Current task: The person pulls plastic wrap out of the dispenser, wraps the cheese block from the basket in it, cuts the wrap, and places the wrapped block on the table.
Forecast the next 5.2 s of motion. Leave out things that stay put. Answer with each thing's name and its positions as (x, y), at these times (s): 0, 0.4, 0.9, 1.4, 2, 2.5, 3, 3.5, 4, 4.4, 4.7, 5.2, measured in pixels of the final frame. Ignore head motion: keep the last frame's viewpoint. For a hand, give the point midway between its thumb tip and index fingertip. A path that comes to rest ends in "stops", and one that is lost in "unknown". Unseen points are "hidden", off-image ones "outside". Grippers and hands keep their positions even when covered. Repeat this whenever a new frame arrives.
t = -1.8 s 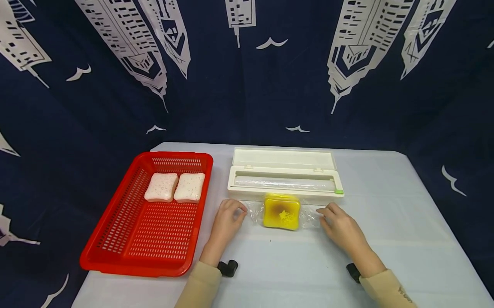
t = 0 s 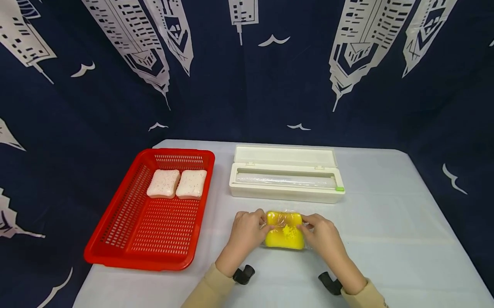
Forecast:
left hand: (274, 226) (272, 227) (265, 234) (258, 229) (251, 225) (258, 229) (264, 227) (266, 227) (266, 228) (267, 228) (262, 226) (271, 224)
right hand: (305, 222) (305, 224) (313, 237) (320, 231) (331, 232) (326, 229) (312, 225) (291, 237) (289, 237) (290, 234) (299, 229) (296, 231)

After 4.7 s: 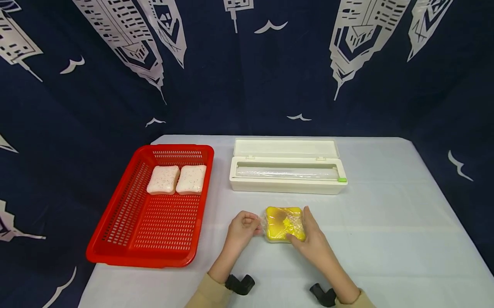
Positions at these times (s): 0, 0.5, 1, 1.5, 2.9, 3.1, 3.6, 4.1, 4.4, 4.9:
left hand: (264, 220) (273, 217) (287, 233) (273, 215) (275, 214) (275, 225) (268, 221) (271, 222) (264, 220) (259, 215)

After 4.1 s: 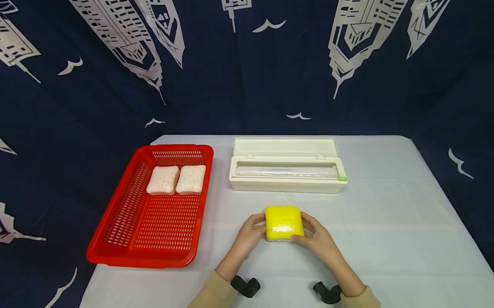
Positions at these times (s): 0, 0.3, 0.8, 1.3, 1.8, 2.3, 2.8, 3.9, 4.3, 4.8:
yellow cheese block in plastic wrap: (284, 223) (284, 224) (285, 224) (284, 224) (320, 214) (376, 201) (370, 198) stops
left hand: (271, 221) (264, 219) (259, 215) (258, 213) (259, 214) (258, 214) (254, 212) (247, 178) (248, 175) (248, 173)
right hand: (302, 225) (301, 223) (297, 224) (298, 222) (335, 212) (393, 199) (388, 196) (340, 177) stops

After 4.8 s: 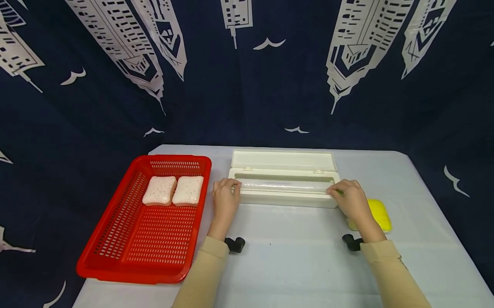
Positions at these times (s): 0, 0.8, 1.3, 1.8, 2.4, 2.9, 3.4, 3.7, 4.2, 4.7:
clear plastic wrap sheet: (284, 187) (285, 180) (287, 171) (288, 164) (291, 151) (292, 145) (294, 162) (293, 187) (289, 231) (288, 243)
left hand: (245, 185) (244, 171) (242, 158) (240, 141) (238, 117) (233, 108) (230, 137) (227, 180) (232, 255) (235, 284)
right hand: (334, 191) (338, 175) (344, 161) (352, 143) (369, 119) (382, 107) (382, 151) (375, 205) (358, 273) (352, 296)

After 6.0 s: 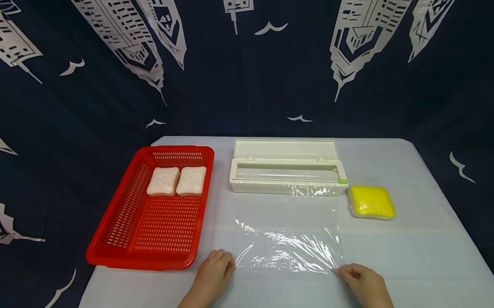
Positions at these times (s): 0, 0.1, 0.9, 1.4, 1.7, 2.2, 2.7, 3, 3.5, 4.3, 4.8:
white speckled square block: (191, 181) (191, 181) (191, 181) (191, 181) (191, 181) (191, 181) (192, 181) (190, 178) (201, 157) (285, 219) (290, 235)
left hand: (238, 268) (238, 268) (238, 269) (216, 222) (181, 177) (195, 180) (196, 181) (189, 180) (200, 162) (283, 218) (290, 232)

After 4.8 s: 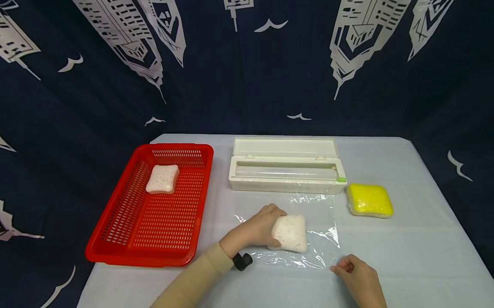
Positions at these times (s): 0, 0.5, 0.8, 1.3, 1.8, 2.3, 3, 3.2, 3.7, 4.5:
left hand: (288, 231) (288, 232) (275, 237) (249, 259) (248, 253) (249, 248) (247, 240) (247, 239) (244, 238) (267, 249)
right hand: (341, 268) (341, 269) (340, 268) (342, 270) (346, 266) (347, 254) (345, 250) (342, 248) (339, 244) (316, 246)

